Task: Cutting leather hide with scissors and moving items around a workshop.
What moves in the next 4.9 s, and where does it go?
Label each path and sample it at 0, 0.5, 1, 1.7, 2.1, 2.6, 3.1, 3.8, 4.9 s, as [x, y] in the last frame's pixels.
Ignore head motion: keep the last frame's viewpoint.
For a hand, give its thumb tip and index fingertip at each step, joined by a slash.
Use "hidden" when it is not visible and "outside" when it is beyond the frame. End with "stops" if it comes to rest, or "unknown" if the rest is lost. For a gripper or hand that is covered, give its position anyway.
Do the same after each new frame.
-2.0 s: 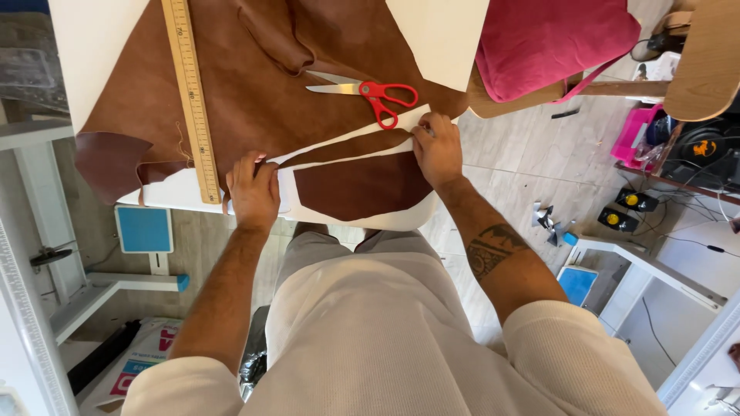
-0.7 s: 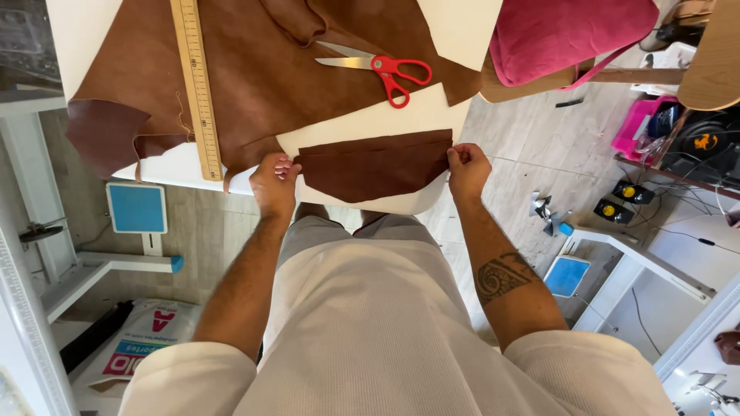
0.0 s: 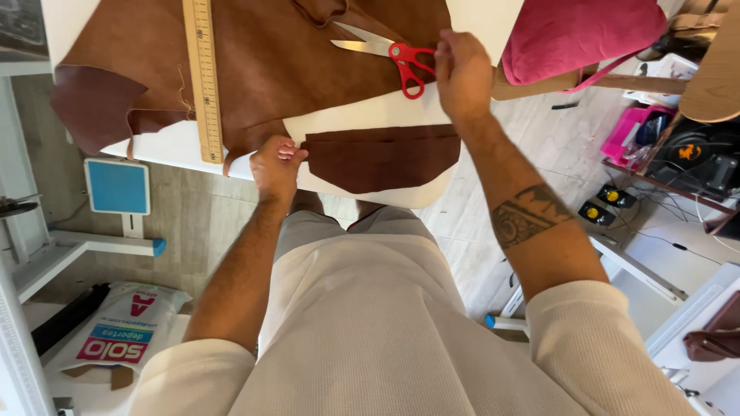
red-handled scissors: [397, 51] [393, 51] [386, 131] [304, 186] [302, 184] [300, 188] [300, 183] [307, 199] [412, 28]
narrow brown leather strip: [382, 136] [375, 137] [373, 136] [380, 134] [379, 134] [378, 136] [378, 137] [379, 134] [317, 218]
small leather offcut: hidden hidden hidden hidden hidden hidden [297, 153] [278, 143] [260, 93]
left hand: [303, 152]/[295, 146] [304, 153]/[293, 147] [301, 152]/[294, 143] [297, 151]/[291, 142] [298, 153]/[291, 143] [296, 156]/[290, 147] [295, 156]/[288, 148] [276, 140]/[265, 130] [289, 255]/[282, 237]
right hand: [446, 46]/[443, 30] [408, 86]/[416, 39] [381, 165]/[381, 132] [289, 202]/[293, 206] [287, 201]/[292, 207] [289, 206]/[293, 212] [289, 204]/[292, 211] [292, 220]/[302, 205] [435, 99]/[439, 81]

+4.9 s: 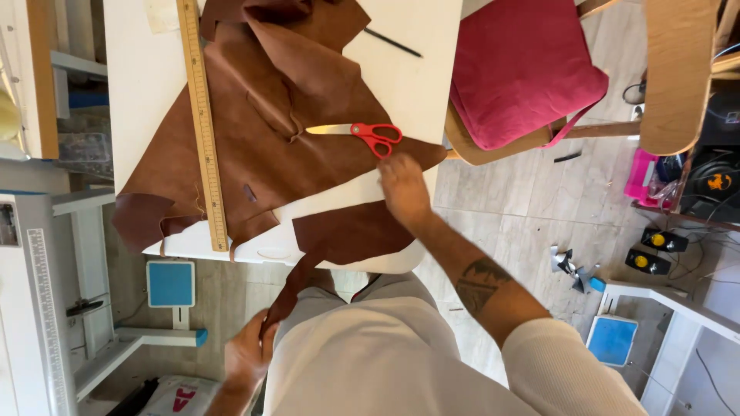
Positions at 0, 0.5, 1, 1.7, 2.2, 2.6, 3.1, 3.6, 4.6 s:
narrow brown leather strip: [291, 289] [323, 254] [432, 330] [365, 322] [375, 304] [383, 291] [412, 219] [352, 266] outside
dark brown leather panel: [353, 232] [378, 249] [391, 368] [423, 339] [350, 214] [350, 214] [355, 217] [362, 261] outside
left hand: [273, 325]/[269, 310] [297, 296]/[320, 285] [417, 313]/[419, 328] [396, 332]/[389, 320] [283, 221]/[268, 206] [386, 346]/[387, 347] [297, 206]/[288, 177] [337, 293]/[345, 294] outside
right hand: [382, 179]/[380, 165] [403, 277]/[405, 270] outside/[428, 401] [478, 369]/[483, 362] [435, 260]/[445, 249] [391, 296]/[383, 287] [411, 214]/[407, 211] [365, 271]/[353, 259] outside

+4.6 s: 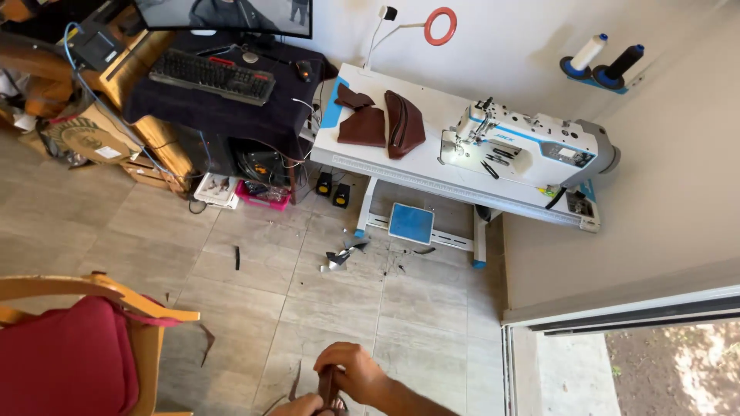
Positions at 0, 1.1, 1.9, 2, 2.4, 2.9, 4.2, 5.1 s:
dark brown leather panel: [328, 391] [447, 209] [413, 115] [406, 115] [406, 115] hidden hidden hidden
brown leather zippered pouch: [404, 122] [414, 112] [329, 172] [310, 191] [282, 234] [229, 312] outside outside
left hand: [335, 399]/[327, 406] [414, 113]/[402, 104] [340, 146]/[329, 128] [324, 167]/[308, 150] [285, 226]/[275, 213] [230, 327]/[219, 317] outside outside
right hand: [339, 376]/[316, 372] [459, 199]/[457, 207] [430, 104]/[435, 109] [425, 113]/[432, 115] [367, 217]/[361, 215] [277, 262]/[276, 266] outside outside

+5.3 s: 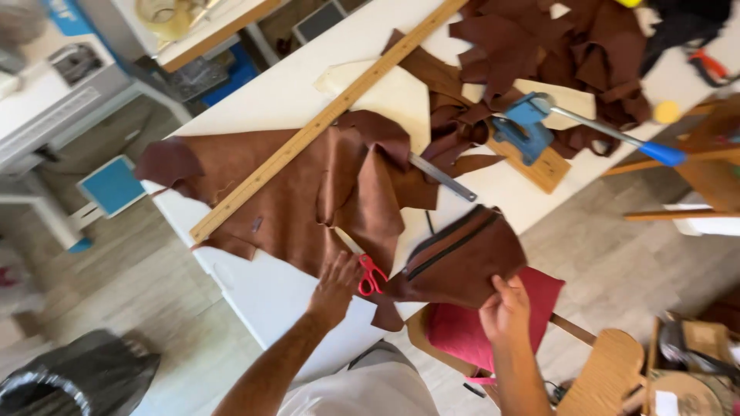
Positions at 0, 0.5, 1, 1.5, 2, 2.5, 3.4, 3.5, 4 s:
brown leather zippered pouch: [462, 258] [454, 82] [557, 18] stops
long wooden ruler: [330, 116] [330, 116] [330, 116] [324, 120] [463, 245] outside outside outside outside
left hand: [345, 293]/[364, 265] [321, 330]/[330, 299] [269, 299]/[259, 269] [259, 200]/[251, 184] [276, 352]/[279, 339] outside outside outside outside
right hand: [493, 278]/[497, 268] [497, 84]/[508, 71] [416, 183]/[411, 179] [416, 405]/[414, 401] outside outside outside outside outside

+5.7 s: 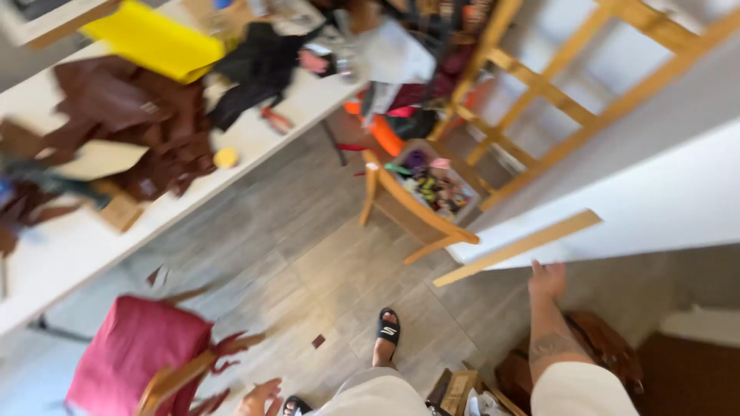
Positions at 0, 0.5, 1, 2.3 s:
left hand: [275, 404]/[274, 385] outside outside outside
right hand: [537, 268]/[537, 264] outside outside outside

